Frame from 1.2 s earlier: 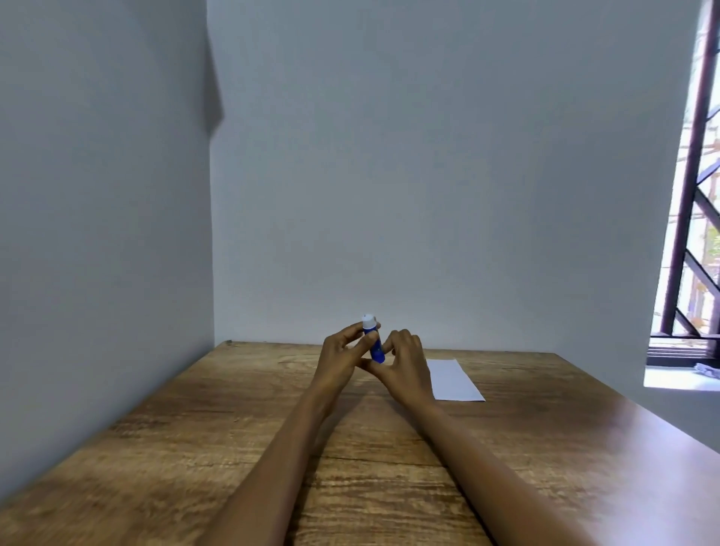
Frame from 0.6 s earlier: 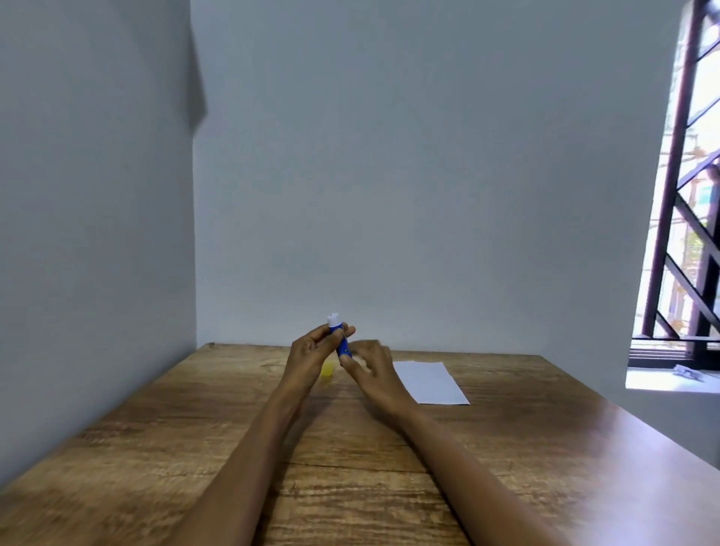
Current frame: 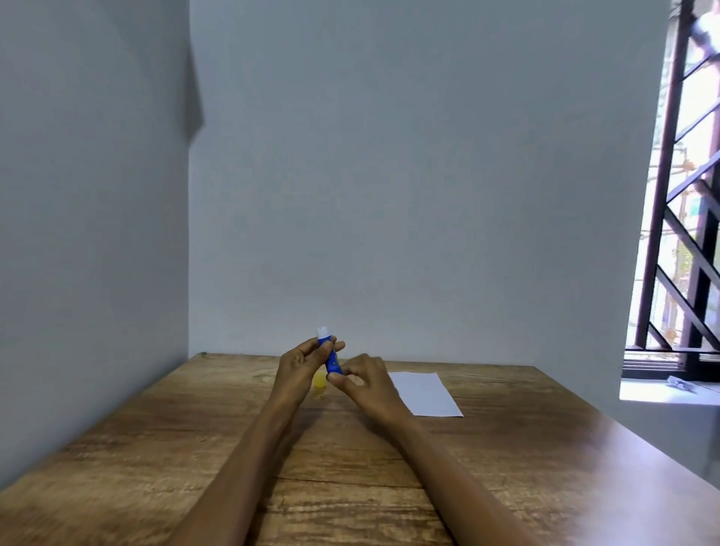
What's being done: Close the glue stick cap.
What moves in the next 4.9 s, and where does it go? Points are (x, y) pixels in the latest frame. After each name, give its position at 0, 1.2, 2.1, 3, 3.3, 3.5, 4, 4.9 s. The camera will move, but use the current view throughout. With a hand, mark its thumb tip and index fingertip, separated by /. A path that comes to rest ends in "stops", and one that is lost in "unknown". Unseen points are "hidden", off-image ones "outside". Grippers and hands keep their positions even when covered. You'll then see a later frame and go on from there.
blue glue stick: (328, 352) (342, 361) (343, 358) (300, 363) (322, 372) (347, 396) (335, 385) (339, 396)
yellow glue stick cap: (319, 379) (319, 379) hidden hidden (354, 337) (368, 358) (341, 354) (343, 367)
left hand: (330, 343)/(336, 336) (347, 361)/(350, 345) (345, 362)/(347, 344) (307, 359)/(300, 351) (333, 368)/(328, 362) (359, 383)/(358, 380) (344, 368)/(349, 370) (345, 379)/(352, 392)
right hand: (328, 373)/(329, 380) (337, 374)/(338, 362) (338, 373)/(343, 365) (317, 378)/(322, 372) (355, 336)/(358, 333) (363, 356)/(365, 356) (349, 353)/(340, 348) (330, 419)/(343, 374)

